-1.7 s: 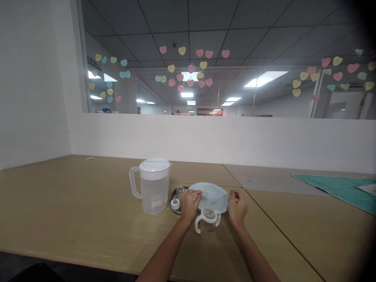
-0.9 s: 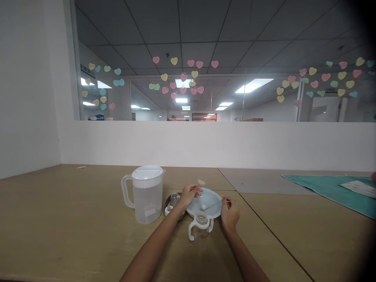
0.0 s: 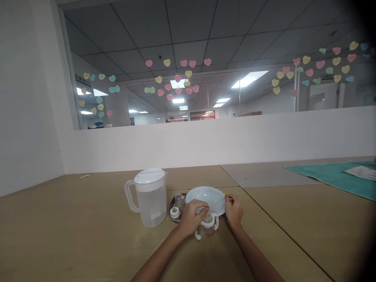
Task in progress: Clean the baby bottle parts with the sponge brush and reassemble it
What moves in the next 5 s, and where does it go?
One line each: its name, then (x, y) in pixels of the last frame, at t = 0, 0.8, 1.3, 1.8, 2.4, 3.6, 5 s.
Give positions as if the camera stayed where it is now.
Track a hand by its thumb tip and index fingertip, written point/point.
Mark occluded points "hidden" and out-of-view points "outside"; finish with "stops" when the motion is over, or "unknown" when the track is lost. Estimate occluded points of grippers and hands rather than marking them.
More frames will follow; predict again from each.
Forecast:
white collar with nipple: (175, 212) (178, 204) (180, 199) (215, 188) hidden (225, 199) (210, 213)
thin wire straw brush: (217, 201) (218, 204) (211, 203) (207, 204) (201, 205) stops
left hand: (208, 206)/(211, 208) (177, 210)/(182, 203) (178, 197)/(181, 192) (214, 185)/(220, 182) (225, 207)/(234, 209) (212, 223)/(213, 211) (206, 221)/(209, 212)
right hand: (227, 195)/(226, 197) (230, 193)/(233, 191) (226, 193)/(227, 191) (216, 196)/(217, 188) (223, 195)/(223, 191) (219, 198)/(222, 192) (207, 214)/(207, 206)

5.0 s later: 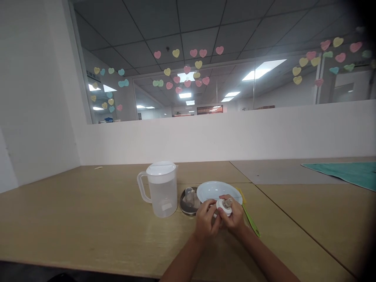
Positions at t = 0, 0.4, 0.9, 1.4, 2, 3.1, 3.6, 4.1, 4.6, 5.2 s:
left hand: (219, 214)/(222, 205) (219, 215)/(220, 204) (220, 219)/(212, 197) (221, 221)/(213, 196) (223, 218)/(214, 198) (223, 219)/(215, 196) (224, 219)/(217, 202) (223, 218)/(217, 197) (222, 217)/(216, 197) (221, 223)/(216, 200)
right hand: (221, 207)/(220, 199) (220, 207)/(220, 199) (217, 204)/(216, 200) (216, 207)/(218, 198) (223, 205)/(217, 204) (222, 200)/(216, 202) (228, 209)/(226, 208) (230, 208)/(225, 209) (225, 196)/(223, 199) (215, 205)/(218, 196)

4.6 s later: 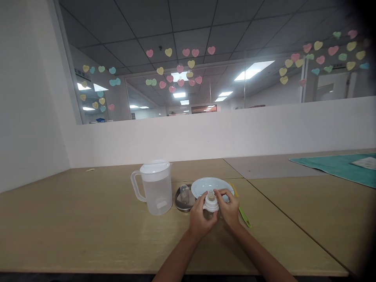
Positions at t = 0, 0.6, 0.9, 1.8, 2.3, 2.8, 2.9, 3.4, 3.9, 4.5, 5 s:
clear bottle cap: (184, 193) (184, 193) (184, 193) (184, 193) (184, 193) (184, 193) (184, 193) (184, 193) (184, 193) (183, 191) (213, 196)
left hand: (215, 212)/(209, 193) (215, 217)/(210, 196) (214, 216)/(209, 196) (191, 200)/(191, 190) (193, 199)/(188, 188) (195, 201)/(191, 191) (196, 201)/(190, 190) (195, 203)/(191, 190) (197, 203)/(192, 193) (188, 190)/(185, 187) (216, 201)/(215, 188)
right hand: (218, 191)/(216, 194) (208, 200)/(211, 191) (206, 200)/(209, 198) (211, 206)/(212, 196) (212, 206)/(211, 196) stops

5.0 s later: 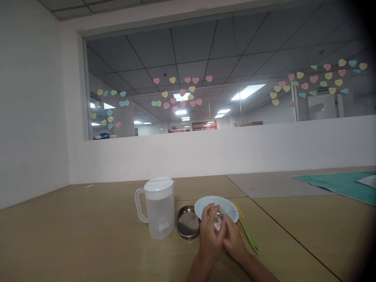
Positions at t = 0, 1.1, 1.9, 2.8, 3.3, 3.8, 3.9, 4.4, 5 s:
clear bottle cap: (218, 215) (216, 218) (217, 218) (218, 215) (220, 215) (236, 200) (232, 203) hidden hidden
left hand: (221, 221)/(220, 206) (217, 223)/(214, 212) (217, 222)/(215, 214) (218, 231)/(213, 214) (224, 237)/(218, 218) stops
right hand: (216, 227)/(215, 213) (219, 226)/(219, 219) (219, 226)/(219, 220) (225, 224)/(223, 211) (222, 222)/(221, 211) (234, 207)/(240, 198) (231, 208)/(235, 198) (227, 213)/(223, 208) (226, 216)/(220, 212)

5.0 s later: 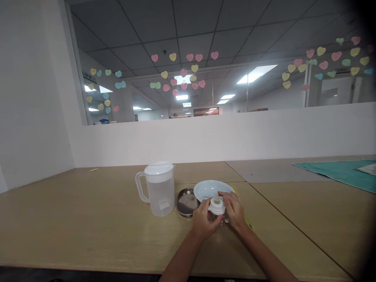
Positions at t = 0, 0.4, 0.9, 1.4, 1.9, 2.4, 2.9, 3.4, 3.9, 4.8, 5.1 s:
white collar with nipple: (217, 204) (217, 203) (217, 203) (217, 203) (217, 203) (220, 197) (229, 172) (231, 180) (223, 187) (226, 189) (229, 188)
right hand: (223, 199)/(217, 195) (217, 206)/(216, 199) (222, 204)/(218, 194) (230, 198)/(229, 188) (226, 200)/(222, 190) (221, 202)/(221, 191) (229, 174)/(230, 169) (230, 179)/(231, 178) (218, 188)/(223, 184) (226, 183)/(225, 184) (228, 182)/(227, 186)

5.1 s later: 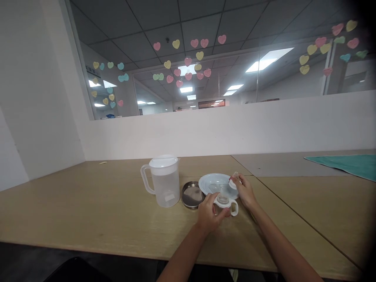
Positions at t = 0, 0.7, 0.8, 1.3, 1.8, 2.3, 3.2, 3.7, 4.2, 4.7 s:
translucent plastic pitcher: (166, 182) (166, 182) (166, 182) (166, 182) (166, 182) (166, 182) (180, 178) (183, 176) (197, 178) (198, 180)
left hand: (228, 209)/(222, 195) (228, 209)/(222, 195) (228, 209)/(222, 194) (228, 210)/(222, 195) (223, 210)/(209, 188) (149, 173)/(144, 170) (184, 154)/(182, 158) (185, 152)/(183, 157) (201, 150)/(195, 159) (203, 150)/(197, 159)
right hand: (233, 176)/(232, 180) (229, 179)/(226, 177) (230, 179)/(228, 178) (225, 181)/(228, 195) (258, 179)/(248, 183) (263, 187)/(253, 189) (261, 184)/(250, 192) (260, 183)/(250, 191) stops

